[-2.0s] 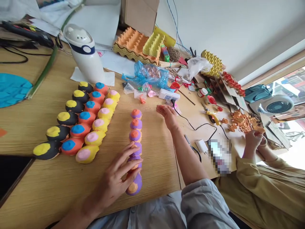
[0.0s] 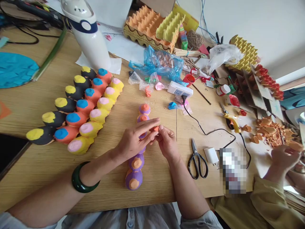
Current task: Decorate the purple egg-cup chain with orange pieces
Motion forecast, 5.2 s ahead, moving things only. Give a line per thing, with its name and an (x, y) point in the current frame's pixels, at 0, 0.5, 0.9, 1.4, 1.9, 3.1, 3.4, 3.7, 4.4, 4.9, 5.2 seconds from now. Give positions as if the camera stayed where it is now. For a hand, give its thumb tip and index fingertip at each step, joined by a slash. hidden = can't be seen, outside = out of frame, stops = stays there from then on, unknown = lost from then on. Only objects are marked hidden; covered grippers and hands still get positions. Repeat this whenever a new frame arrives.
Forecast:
small orange clay piece: (156, 129) (153, 132) (150, 129) (158, 129) (154, 131) (154, 128) (153, 130) stops
left hand: (157, 132)/(162, 120) (152, 133)/(156, 130) (152, 131)/(153, 131) (154, 132)/(158, 124) (156, 133)/(159, 128) (153, 130)/(160, 126) (153, 130)/(160, 128) (154, 132)/(160, 120) (153, 130)/(156, 125) (154, 131)/(157, 127) (153, 131)/(155, 130)
right hand: (160, 126)/(153, 134) (157, 128)/(149, 140) (153, 135)/(153, 124) (163, 125)/(157, 132) (158, 128)/(153, 138) (157, 130)/(152, 129) (156, 130)/(152, 129) (157, 130)/(153, 130) (157, 130)/(155, 129) (157, 130)/(155, 130) (157, 129)/(154, 131)

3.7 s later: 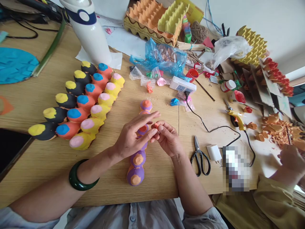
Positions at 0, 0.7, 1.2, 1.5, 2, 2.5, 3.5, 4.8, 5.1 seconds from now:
small orange clay piece: (155, 127) (155, 126) (155, 126) (155, 128) (155, 129) (156, 127) (156, 127) (163, 128) (164, 128)
left hand: (156, 129)/(162, 116) (155, 126)/(158, 121) (156, 128)/(159, 123) (155, 127)/(157, 126) (154, 127)/(156, 127) (155, 127)/(158, 124) (155, 127)/(158, 127) (151, 120)/(152, 117) (143, 117)/(147, 118)
right hand: (159, 126)/(155, 127) (158, 126)/(157, 125) (159, 126)/(157, 127) (159, 126)/(155, 128) (159, 126)/(155, 129) (159, 125)/(156, 130) (159, 125)/(155, 132) (165, 123)/(163, 121) (165, 123)/(161, 123)

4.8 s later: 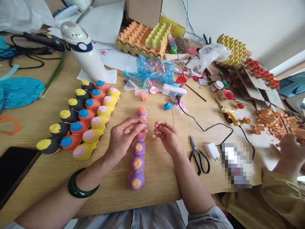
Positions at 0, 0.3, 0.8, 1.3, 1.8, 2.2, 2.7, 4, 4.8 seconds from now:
small orange clay piece: (157, 130) (157, 131) (145, 134) (147, 134) (147, 138) (147, 136) (146, 137) (148, 135) (143, 135)
left hand: (144, 124)/(145, 122) (136, 122)/(141, 123) (143, 131)/(145, 133) (147, 133)/(148, 133) (142, 130)/(144, 132) (145, 134)/(146, 136) (147, 139)/(149, 138) (151, 140)/(149, 136) (144, 138)/(146, 131)
right hand: (158, 126)/(157, 124) (158, 125)/(155, 127) (148, 136)/(150, 139) (149, 132)/(151, 139) (147, 138)/(145, 130) (146, 138)/(143, 134) (145, 140)/(143, 134) (148, 132)/(150, 142) (144, 134)/(144, 138)

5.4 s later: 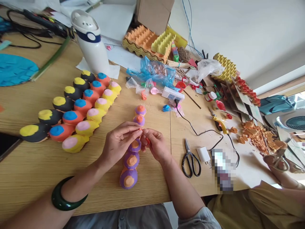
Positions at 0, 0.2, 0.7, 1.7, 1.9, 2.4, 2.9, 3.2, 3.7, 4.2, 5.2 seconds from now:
small orange clay piece: (147, 141) (147, 136) (147, 137) hidden hidden (152, 138) (140, 132) (143, 130) (145, 138) (144, 133) (145, 129)
left hand: (141, 132)/(143, 130) (142, 131)/(141, 131) (140, 131)/(144, 128) (141, 130)/(137, 130) (136, 123)/(138, 122) (141, 132)/(143, 118) (141, 132)/(146, 119) (142, 133)/(143, 130) (141, 132)/(143, 126) (141, 133)/(145, 130) (134, 123)/(137, 120)
right hand: (145, 129)/(144, 140) (148, 127)/(144, 135) (147, 129)/(142, 134) (158, 121)/(155, 126) (171, 117)/(170, 120) (149, 127)/(144, 129) (139, 138)/(140, 135) (143, 132)/(144, 134) (145, 130)/(145, 136) (144, 131)/(145, 135) (144, 127)/(145, 129)

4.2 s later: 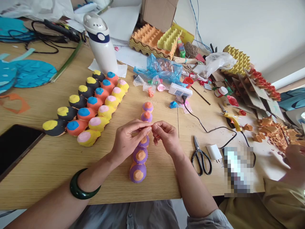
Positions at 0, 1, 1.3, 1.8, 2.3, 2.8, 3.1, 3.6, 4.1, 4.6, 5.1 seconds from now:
small orange clay piece: (152, 128) (153, 125) (149, 126) (150, 131) (151, 130) (148, 129) stops
left hand: (150, 129)/(153, 125) (142, 118)/(145, 115) (144, 120)/(147, 118) (135, 133)/(136, 124) (138, 138)/(140, 126) (139, 135)/(142, 128) (139, 136)/(140, 131) stops
right hand: (153, 126)/(153, 131) (152, 122)/(153, 125) (148, 126)/(149, 127) (149, 129)/(150, 131) (152, 126)/(152, 128) (148, 127)/(148, 128) stops

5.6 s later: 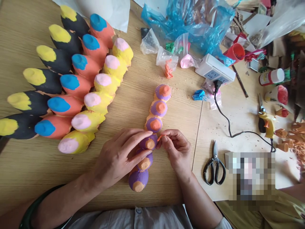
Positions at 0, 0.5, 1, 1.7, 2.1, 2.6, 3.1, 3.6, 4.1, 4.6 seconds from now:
small orange clay piece: (160, 137) (163, 137) (160, 152) (157, 154) (157, 157) (160, 149) (157, 153) (170, 146) stops
left hand: (148, 147)/(151, 135) (150, 149)/(154, 132) (150, 152)/(160, 153) (149, 154)/(163, 152) (149, 154)/(163, 151) (150, 153)/(163, 149) (149, 153)/(159, 154) (147, 148)/(158, 148) (144, 147)/(159, 146) (149, 148)/(159, 149)
right hand: (163, 137)/(161, 135) (167, 136)/(163, 136) (158, 160)/(158, 157) (159, 159)/(150, 157) (159, 160)/(148, 161) (162, 152)/(155, 152) (162, 156)/(154, 152) (171, 140)/(165, 138) (176, 141)/(170, 135) (174, 140)/(169, 135)

